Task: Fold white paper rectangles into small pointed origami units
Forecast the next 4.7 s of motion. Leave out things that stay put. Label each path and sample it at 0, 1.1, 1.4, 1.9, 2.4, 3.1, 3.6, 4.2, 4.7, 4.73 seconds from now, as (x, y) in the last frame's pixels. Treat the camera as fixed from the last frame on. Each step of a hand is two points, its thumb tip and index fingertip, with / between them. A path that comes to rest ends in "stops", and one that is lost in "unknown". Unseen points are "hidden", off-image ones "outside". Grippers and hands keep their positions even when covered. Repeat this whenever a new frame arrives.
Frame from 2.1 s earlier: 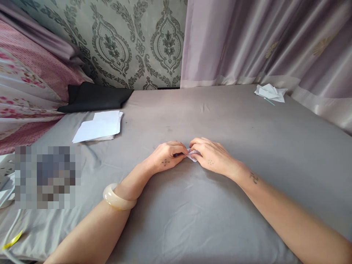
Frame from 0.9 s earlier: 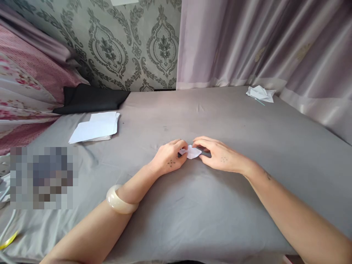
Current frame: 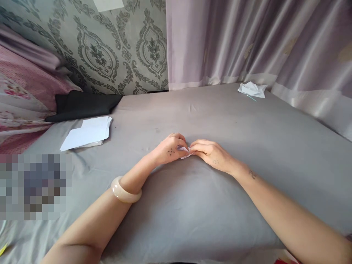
small white origami boat: (186, 153) (184, 151) (185, 153) (182, 151) (180, 152) (187, 139) (184, 143) (191, 149) (192, 151) (192, 151)
left hand: (187, 152)/(189, 153) (187, 152)/(189, 156) (187, 152)/(187, 158) (179, 152)/(181, 151) (173, 149)/(174, 152) (184, 138)/(182, 131) (185, 141)/(188, 138) (189, 144)/(191, 142) (189, 146)/(194, 141) (190, 146)/(194, 141)
right hand: (194, 152)/(189, 156) (194, 152)/(189, 156) (193, 152)/(188, 157) (192, 152)/(189, 156) (192, 154)/(188, 157) (196, 150)/(191, 151) (196, 143)/(195, 144) (192, 143)/(192, 149) stops

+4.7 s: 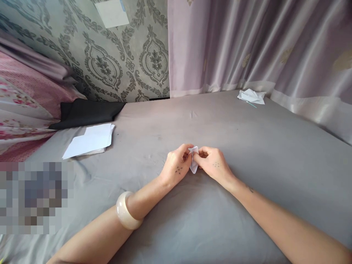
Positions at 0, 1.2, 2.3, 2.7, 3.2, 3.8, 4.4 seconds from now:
small white origami boat: (194, 159) (192, 159) (193, 154) stops
left hand: (191, 154)/(196, 149) (192, 152)/(193, 155) (191, 152)/(192, 157) (191, 155)/(189, 161) (188, 152)/(192, 153) (190, 156)/(188, 157) (190, 154)/(191, 155)

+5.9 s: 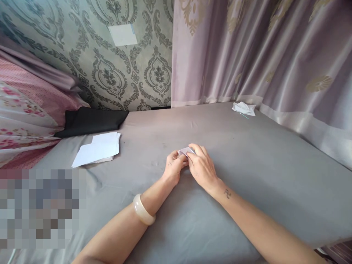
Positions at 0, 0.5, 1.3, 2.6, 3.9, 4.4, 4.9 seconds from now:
small white origami boat: (185, 152) (186, 155) (191, 156) (183, 153) (228, 123) stops
left hand: (188, 157)/(187, 153) (187, 158)/(188, 154) (190, 160)/(191, 160) (183, 155)/(181, 150) (180, 150)/(181, 151) (180, 150)/(181, 152) (136, 144)/(139, 143)
right hand: (191, 156)/(185, 157) (192, 153)/(188, 152) (191, 162)/(187, 157) (186, 164)/(183, 162) (231, 130)/(229, 125) (222, 138)/(218, 134) (190, 163)/(185, 160)

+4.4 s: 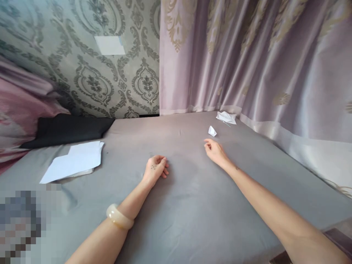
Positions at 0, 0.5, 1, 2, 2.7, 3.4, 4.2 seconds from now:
white paper rectangle: (69, 165) (69, 165) (69, 165) (75, 166) (168, 155) (175, 167) (176, 171)
left hand: (166, 158)/(168, 159) (121, 153)/(124, 152) (99, 156)/(87, 155) (94, 156)/(83, 156) (162, 170)/(166, 169) (165, 180)/(174, 171) (163, 181)/(171, 179)
right hand: (207, 145)/(204, 141) (176, 171)/(172, 168) (176, 171)/(171, 168) (175, 170)/(171, 168) (184, 167)/(181, 154) (190, 175)/(176, 170) (191, 179)/(181, 176)

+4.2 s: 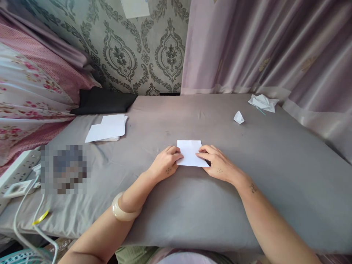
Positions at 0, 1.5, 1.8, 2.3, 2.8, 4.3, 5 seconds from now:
left hand: (177, 160)/(184, 159) (179, 151)/(176, 158) (178, 152)/(176, 158) (179, 151)/(176, 158) (179, 151)/(176, 158) (174, 161)/(183, 159) (191, 159)/(191, 154)
right hand: (204, 163)/(194, 159) (200, 151)/(204, 158) (200, 151)/(204, 159) (201, 150)/(204, 158) (201, 150)/(204, 158) (188, 167)/(188, 156) (211, 147)/(206, 149)

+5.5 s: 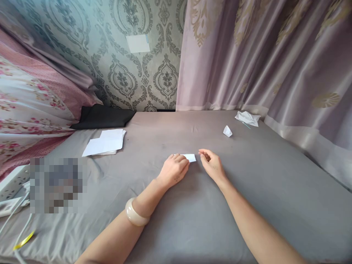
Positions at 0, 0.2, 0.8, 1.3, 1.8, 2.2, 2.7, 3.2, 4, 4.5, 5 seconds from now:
left hand: (189, 162)/(188, 166) (179, 150)/(181, 154) (178, 163)/(185, 152) (182, 165)/(187, 162) (182, 170)/(187, 169) (183, 163)/(183, 164) (182, 160)/(181, 166) (181, 160)/(181, 166) (181, 161)/(180, 166) (181, 161)/(180, 166) (182, 160)/(183, 158)
right hand: (201, 154)/(199, 150) (205, 148)/(194, 151) (195, 156)/(193, 157) (192, 169)/(191, 156) (197, 171)/(189, 169) (194, 161)/(193, 165) (194, 159)/(197, 165) (194, 159)/(197, 165) (194, 159)/(197, 165) (194, 159)/(197, 165) (194, 159)/(197, 161)

